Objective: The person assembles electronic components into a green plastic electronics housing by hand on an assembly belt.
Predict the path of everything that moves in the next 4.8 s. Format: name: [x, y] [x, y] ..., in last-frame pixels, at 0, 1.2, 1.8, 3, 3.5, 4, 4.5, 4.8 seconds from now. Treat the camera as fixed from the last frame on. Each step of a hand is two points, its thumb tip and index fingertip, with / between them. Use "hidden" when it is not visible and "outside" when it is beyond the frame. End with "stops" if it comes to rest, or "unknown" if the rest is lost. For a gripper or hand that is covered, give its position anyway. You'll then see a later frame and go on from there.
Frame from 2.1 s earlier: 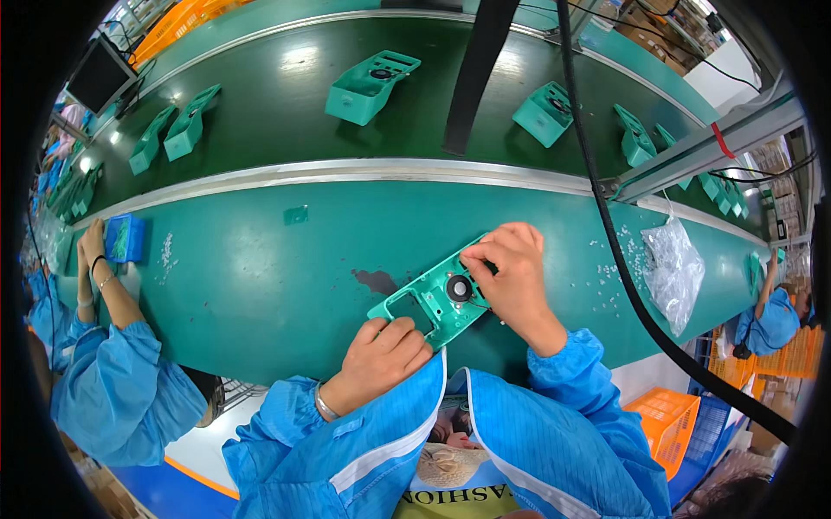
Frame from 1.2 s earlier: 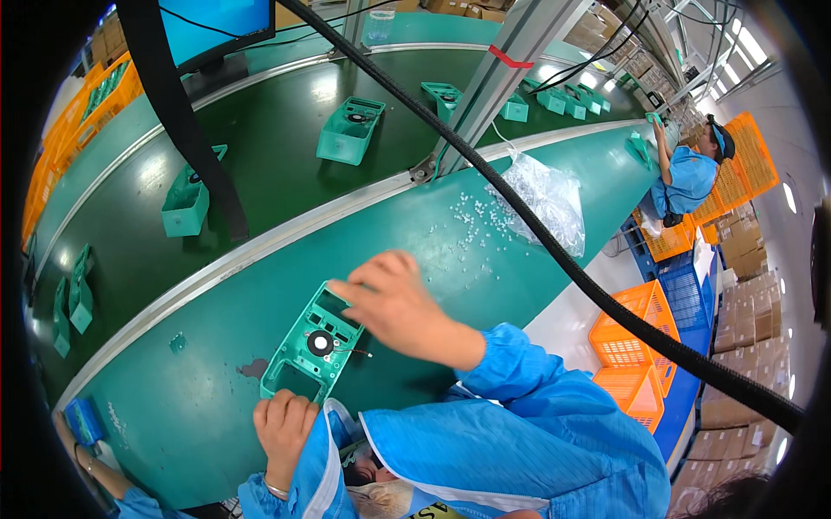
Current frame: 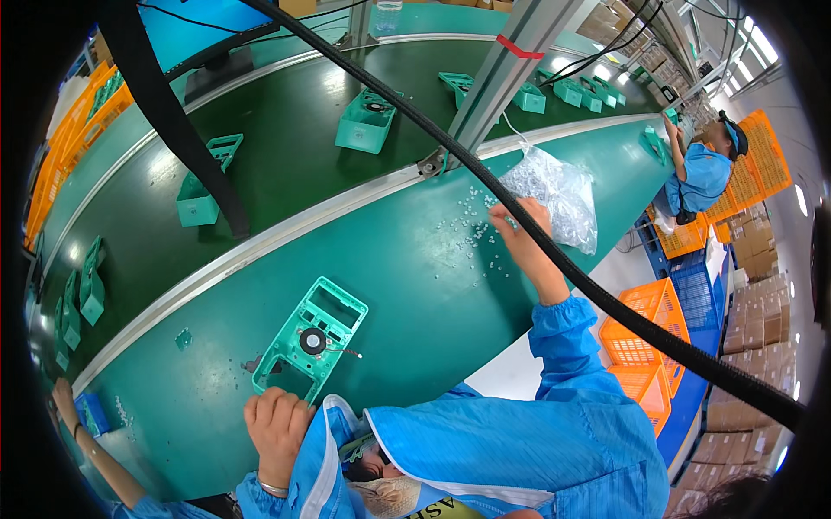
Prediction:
green plastic housing with speaker: [310, 344] [310, 342] [301, 354] [295, 360] [297, 359] [293, 358] [155, 295] [154, 209]
left hand: [309, 411]/[301, 406] [312, 409]/[304, 403] [318, 409]/[310, 404] [318, 409]/[309, 408] [318, 411]/[310, 407] [316, 407]/[310, 404] [200, 318]/[193, 325] [182, 218]/[177, 230]
right hand: [492, 218]/[492, 214] [471, 222]/[471, 219] [374, 307]/[367, 305] [349, 357]/[338, 355] [349, 371]/[343, 363] [344, 354]/[336, 355] [398, 475]/[384, 482] outside/[316, 517]

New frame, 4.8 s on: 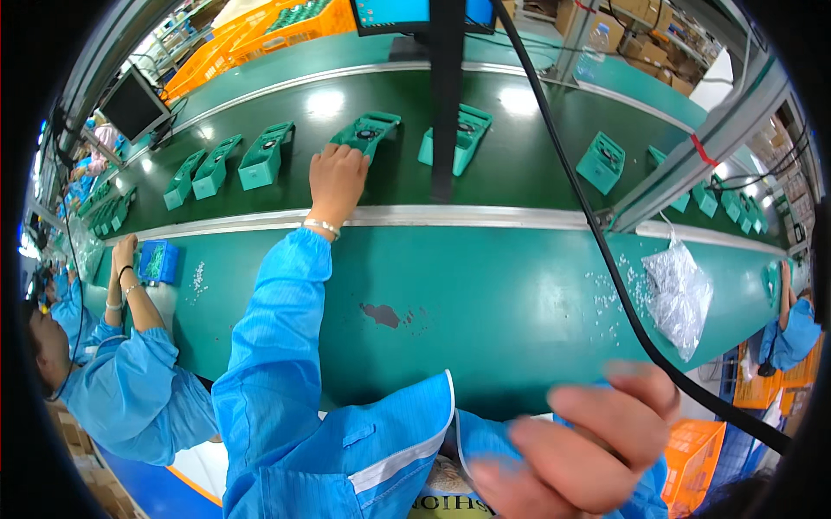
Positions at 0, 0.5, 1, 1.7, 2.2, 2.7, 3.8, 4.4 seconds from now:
green plastic housing with speaker: [364, 135] [398, 142] stops
green plastic housing with speaker: [265, 156] [271, 152] [316, 213] [376, 267] [423, 309] [421, 315] [426, 330] [423, 331]
left hand: [368, 157]/[357, 164] [278, 169]/[266, 159] [301, 265]/[293, 259] unknown
right hand: [430, 477]/[450, 451] [570, 350]/[572, 331] [611, 287]/[615, 285] [597, 287]/[600, 285] [598, 289]/[600, 285] [599, 288]/[598, 286] [458, 294]/[457, 292] [457, 304]/[452, 296]

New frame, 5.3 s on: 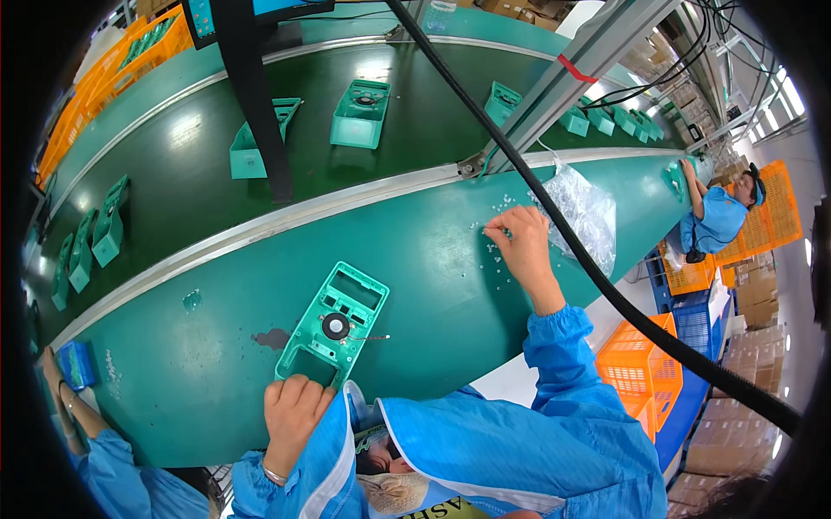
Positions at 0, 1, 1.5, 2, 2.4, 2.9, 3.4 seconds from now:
green plastic housing with speaker: [332, 330] [335, 331] [323, 334] [322, 333] [323, 339] [319, 335] [191, 208]
left hand: [324, 398]/[327, 389] [326, 402]/[325, 393] [320, 398]/[318, 388] [322, 400]/[319, 389] [323, 400]/[320, 389] [322, 400]/[318, 389] [198, 266]/[188, 269]
right hand: [488, 232]/[491, 229] [472, 244]/[470, 240] [363, 347]/[358, 342] [366, 345]/[357, 343] [365, 341]/[359, 338] [358, 340]/[353, 339] [458, 300]/[453, 288]

